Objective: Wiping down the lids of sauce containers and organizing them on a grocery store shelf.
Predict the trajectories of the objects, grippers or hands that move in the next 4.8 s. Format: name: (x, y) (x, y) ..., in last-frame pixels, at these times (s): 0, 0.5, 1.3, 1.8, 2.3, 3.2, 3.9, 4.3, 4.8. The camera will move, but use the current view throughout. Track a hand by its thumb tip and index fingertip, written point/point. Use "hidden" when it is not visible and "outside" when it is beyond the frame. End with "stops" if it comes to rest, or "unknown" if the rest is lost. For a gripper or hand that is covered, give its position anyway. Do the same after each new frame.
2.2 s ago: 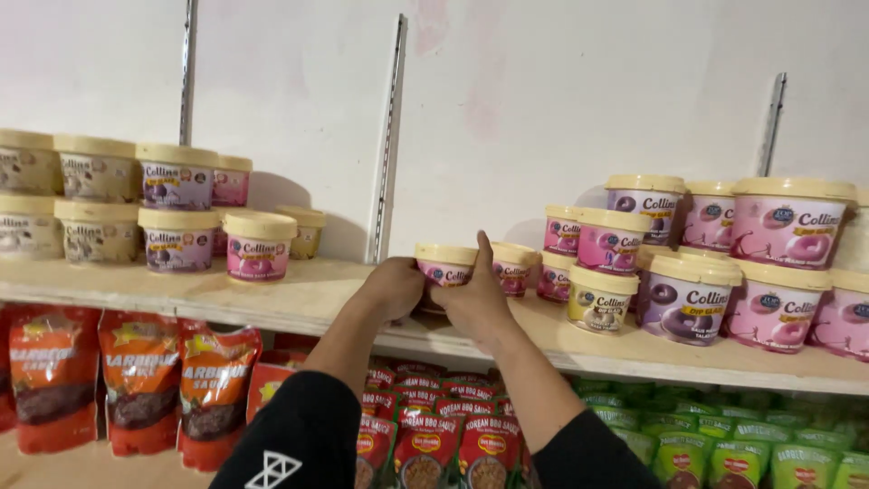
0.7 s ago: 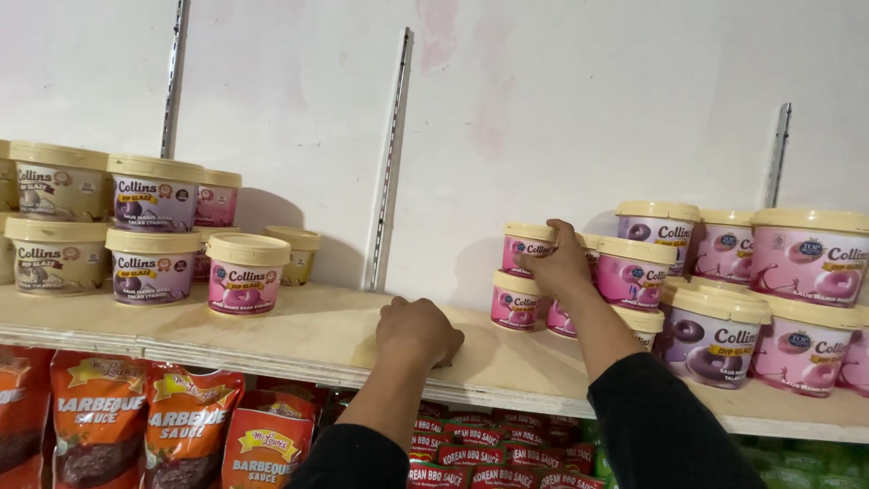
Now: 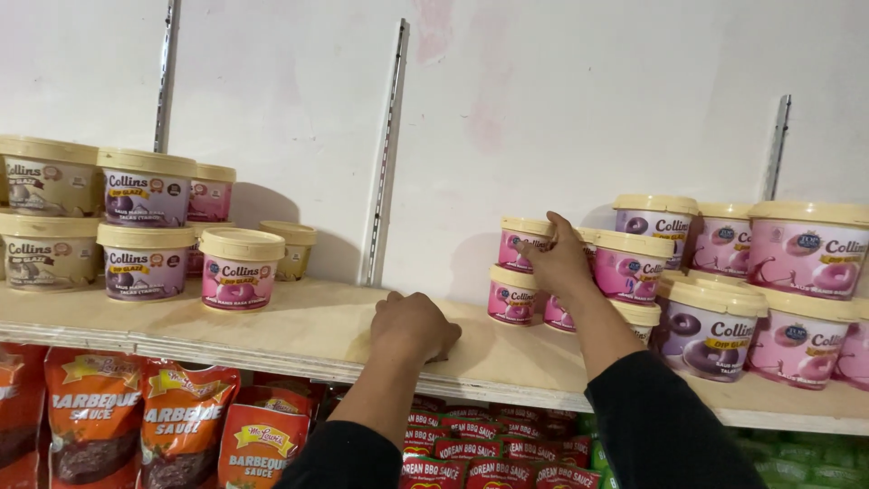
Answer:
small pink Collins glaze tub: (240, 269) (240, 269) (240, 269) (240, 269) (209, 267) (436, 288) (447, 277) (431, 271) (412, 243)
pink cleaning cloth: (439, 356) (439, 359) (428, 332) (417, 325) (429, 334) (435, 295) (442, 256) (460, 248) (425, 232)
left hand: (452, 334)/(419, 321) (453, 336)/(421, 322) (417, 316)/(404, 282) (390, 301)/(345, 273) (254, 269)/(227, 234) (446, 330)/(429, 263) (443, 318)/(424, 259) (447, 263)/(425, 252) (429, 241)/(407, 250)
right hand: (517, 246)/(548, 217) (514, 247)/(547, 218) (418, 339)/(412, 295) (406, 346)/(399, 332) (413, 345)/(417, 328) (451, 312)/(434, 297) (453, 270)/(436, 260) (454, 262)/(431, 273) (443, 254)/(431, 228)

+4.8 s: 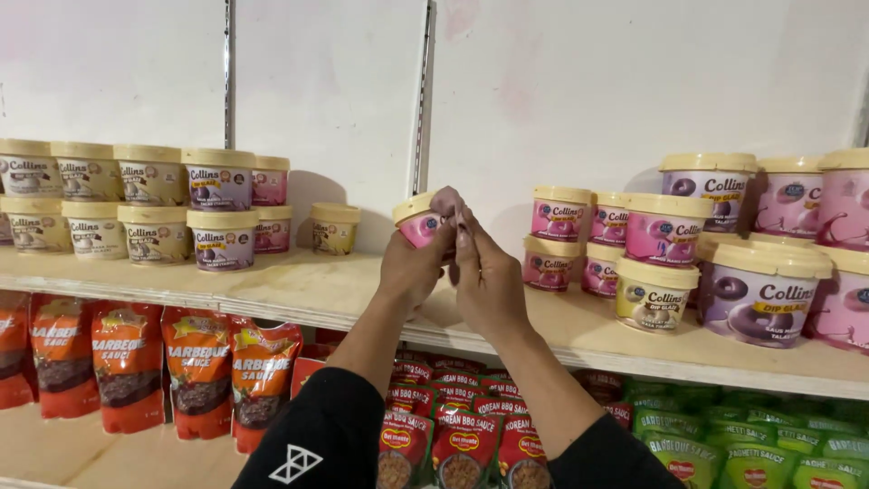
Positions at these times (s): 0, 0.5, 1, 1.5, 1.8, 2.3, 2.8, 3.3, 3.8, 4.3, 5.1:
small pink Collins glaze tub: (425, 223) (417, 223) (422, 227) (436, 229) (445, 229) (449, 239) (472, 240) (474, 248) (503, 263) (516, 279) (540, 276)
pink cleaning cloth: (449, 212) (435, 214) (450, 213) (467, 226) (474, 259) (463, 285) (455, 292) (462, 292) (481, 291) hidden hidden
left hand: (461, 220)/(445, 230) (463, 249)/(442, 238) (458, 260)/(431, 240) (463, 263)/(440, 246) (473, 255)/(429, 230) (463, 274)/(424, 223) (478, 281)/(462, 277) (475, 276)/(438, 279) (465, 300)/(451, 296) (433, 281)/(410, 266) (450, 289)/(419, 287)
right hand: (467, 232)/(457, 207) (446, 236)/(436, 231) (453, 229)/(445, 200) (462, 235)/(456, 233) (466, 222)/(447, 245) (470, 254)/(458, 265) (443, 224)/(473, 238) (456, 238)/(500, 232) (496, 249)/(521, 234) (522, 271)/(523, 251) (542, 265)/(536, 251)

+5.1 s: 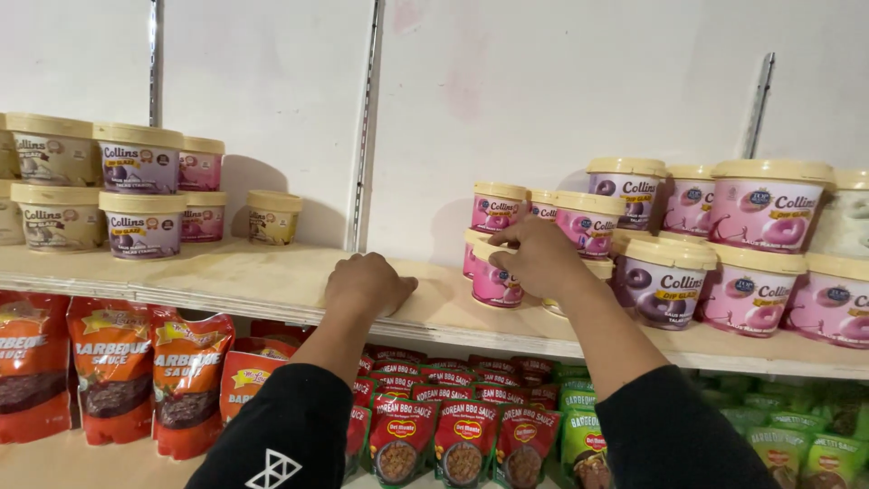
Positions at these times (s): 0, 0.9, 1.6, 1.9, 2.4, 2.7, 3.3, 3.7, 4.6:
small pink Collins glaze tub: (500, 274) (506, 278) (503, 279) (502, 278) (525, 281) stops
small cream Collins glaze tub: (273, 217) (273, 217) (273, 217) (273, 217) (273, 217) (273, 217) (278, 212) (287, 212) (428, 264)
pink cleaning cloth: hidden hidden hidden hidden (395, 300) (389, 294) (376, 280) (381, 289) (479, 253)
left hand: (411, 285)/(377, 282) (412, 286)/(376, 283) (411, 286)/(376, 283) (402, 284)/(376, 282) (400, 262)/(386, 257) (385, 260)/(363, 259) (294, 233)/(282, 187) (298, 230)/(276, 204) (450, 286)/(428, 262)
right hand: (500, 265)/(494, 251) (505, 265)/(498, 253) (502, 265)/(498, 253) (492, 262)/(491, 238) (401, 307)/(384, 256) (383, 302)/(381, 287) (385, 295)/(366, 292) (391, 303)/(376, 293) (475, 254)/(475, 243)

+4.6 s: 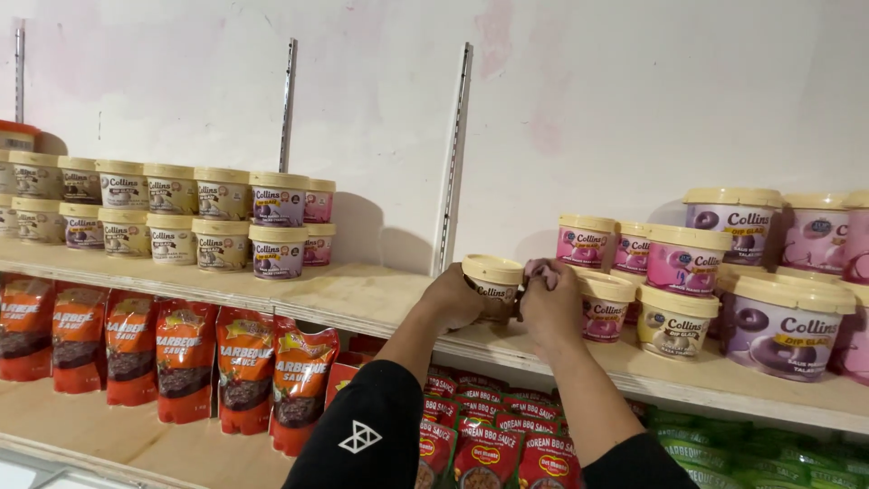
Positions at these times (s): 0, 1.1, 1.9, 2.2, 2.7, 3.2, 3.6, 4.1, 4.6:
small cream Collins glaze tub: (492, 285) (473, 261) (469, 250) (481, 258) (481, 258) (488, 265) (490, 263) (458, 266) (466, 270)
pink cleaning cloth: (540, 276) (530, 237) (496, 275) (491, 304) (460, 301) (446, 281) (456, 290) (434, 287) (447, 293)
left hand: (510, 308)/(491, 283) (503, 274)/(474, 270) (496, 271)/(478, 265) (483, 263)/(480, 260) (455, 226)/(462, 244) (449, 233)/(446, 255) (462, 251)/(459, 282) (427, 252)/(429, 272) (443, 250)/(447, 273)
right hand: (536, 277)/(536, 266) (526, 227)/(517, 216) (502, 229)/(491, 232) (521, 222)/(472, 248) (468, 257)/(483, 252) (464, 253)/(512, 247) (453, 264)/(518, 252) (451, 265)/(496, 256) (442, 266)/(499, 249)

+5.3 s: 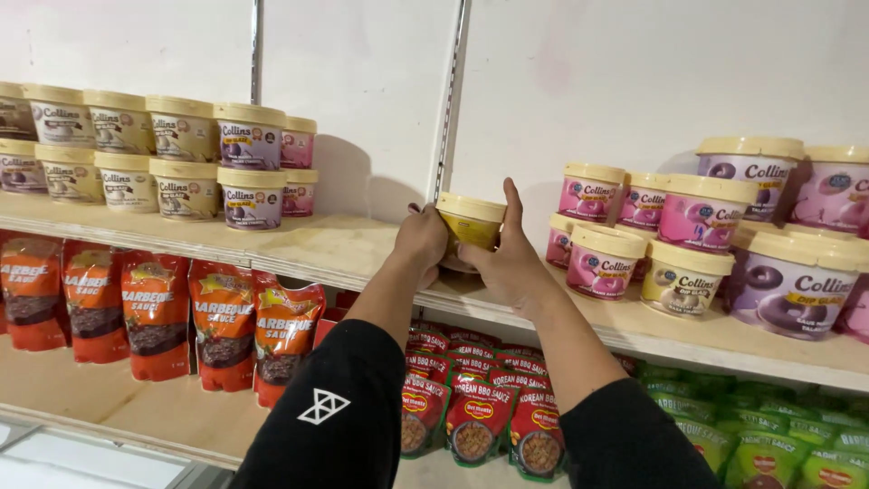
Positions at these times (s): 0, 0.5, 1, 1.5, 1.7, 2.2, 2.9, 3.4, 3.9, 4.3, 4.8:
small cream Collins glaze tub: (470, 230) (474, 218) (470, 229) (465, 228) (473, 220) (464, 221) (476, 231) (507, 247) (610, 228) (805, 210) (771, 196)
small pink Collins glaze tub: (705, 212) (705, 212) (705, 212) (705, 212) (705, 212) (705, 212) (705, 212) (705, 212) (705, 212) (707, 203) (646, 141)
pink cleaning cloth: (436, 254) (422, 210) (420, 213) (431, 262) (432, 260) (412, 217) (412, 207) (466, 280) (468, 245) stops
left hand: (441, 207)/(443, 233) (443, 202)/(440, 225) (438, 206)/(442, 229) (429, 209)/(445, 226) (444, 201)/(448, 222) (425, 197)/(439, 222) (419, 192)/(415, 196) (463, 244)/(450, 244) (575, 154)/(552, 157) (719, 210)/(698, 155) (660, 144)/(619, 118)
right hand: (456, 247)/(505, 181) (454, 244)/(521, 182) (452, 247)/(505, 197) (452, 246)/(498, 180) (446, 241)/(511, 172) (444, 248)/(505, 189) (464, 250)/(504, 221) (483, 265)/(535, 232) (573, 256)/(640, 207) (748, 225)/(857, 185) (717, 212)/(799, 188)

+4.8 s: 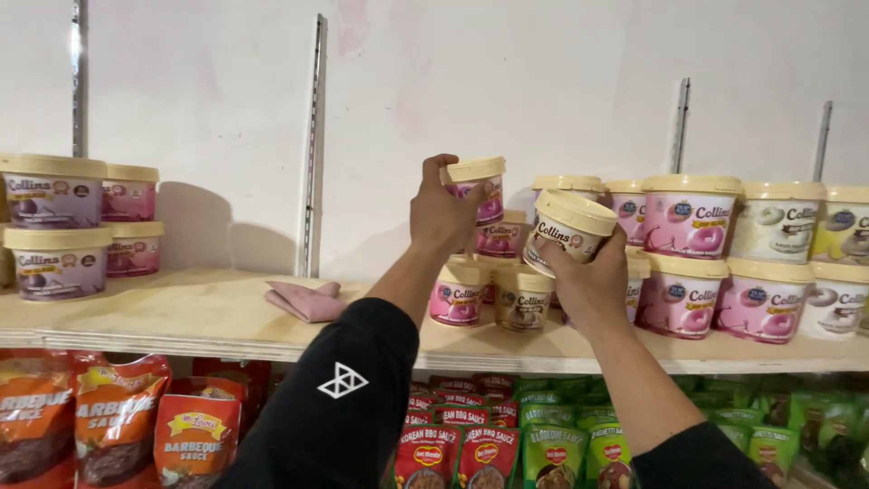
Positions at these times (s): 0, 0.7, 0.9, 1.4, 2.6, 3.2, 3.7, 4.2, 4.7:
small cream Collins glaze tub: (568, 232) (525, 242) stops
small pink Collins glaze tub: (475, 190) (463, 235) (465, 239) (463, 235) stops
left hand: (489, 191)/(457, 168) (473, 232)/(438, 204) (477, 245)/(430, 222) (480, 258)/(441, 245) (478, 261)/(440, 246) (478, 265)/(440, 244) stops
right hand: (533, 247)/(585, 225) (506, 257)/(537, 232) (515, 259)/(539, 240) (513, 263)/(533, 244) (516, 264)/(528, 264) (512, 264)/(525, 264) (513, 261)/(525, 264) (512, 262)/(529, 268) (495, 282)/(521, 268)

